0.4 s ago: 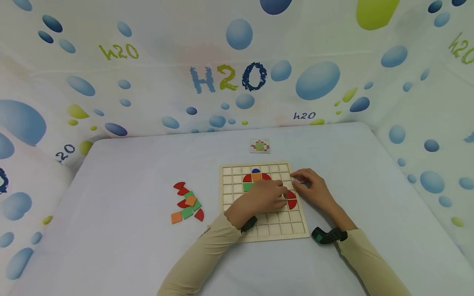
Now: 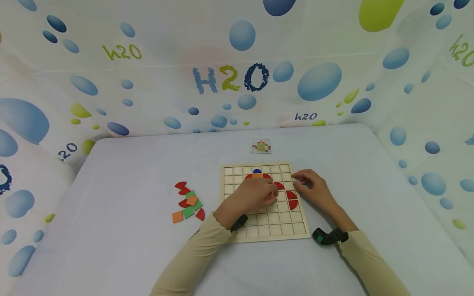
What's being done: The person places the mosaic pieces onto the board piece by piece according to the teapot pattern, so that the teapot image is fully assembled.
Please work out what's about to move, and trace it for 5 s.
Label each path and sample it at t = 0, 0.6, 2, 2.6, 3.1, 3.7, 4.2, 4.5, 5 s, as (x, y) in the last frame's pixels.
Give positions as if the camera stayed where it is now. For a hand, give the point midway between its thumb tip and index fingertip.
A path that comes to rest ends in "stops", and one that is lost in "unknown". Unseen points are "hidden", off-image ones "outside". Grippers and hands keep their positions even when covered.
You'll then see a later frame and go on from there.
orange square tile: (193, 200) (193, 200) (193, 200) (193, 200) (193, 200) (193, 197) (200, 194) (207, 193) (215, 195)
green square tile: (190, 195) (190, 195) (190, 195) (190, 195) (190, 195) (190, 195) (194, 193) (200, 194) (207, 195)
left hand: (270, 198) (254, 197) (203, 188) (191, 192) (188, 198) (188, 199) (195, 196) (202, 196) (210, 197)

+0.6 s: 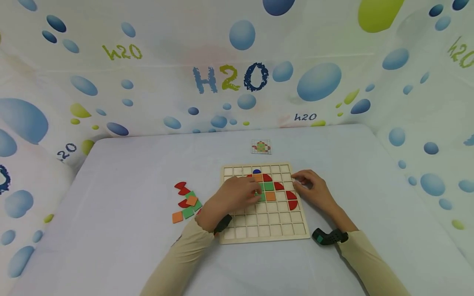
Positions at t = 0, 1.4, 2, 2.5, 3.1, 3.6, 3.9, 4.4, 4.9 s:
orange square tile: (192, 201) (192, 201) (192, 201) (192, 200) (193, 197) (199, 194) (207, 193) (215, 195) (222, 195)
green square tile: (190, 196) (190, 196) (190, 196) (190, 196) (190, 195) (193, 193) (200, 194) (206, 195) (207, 197)
left hand: (254, 197) (203, 188) (191, 191) (187, 198) (188, 199) (194, 196) (201, 196) (210, 197) (218, 197)

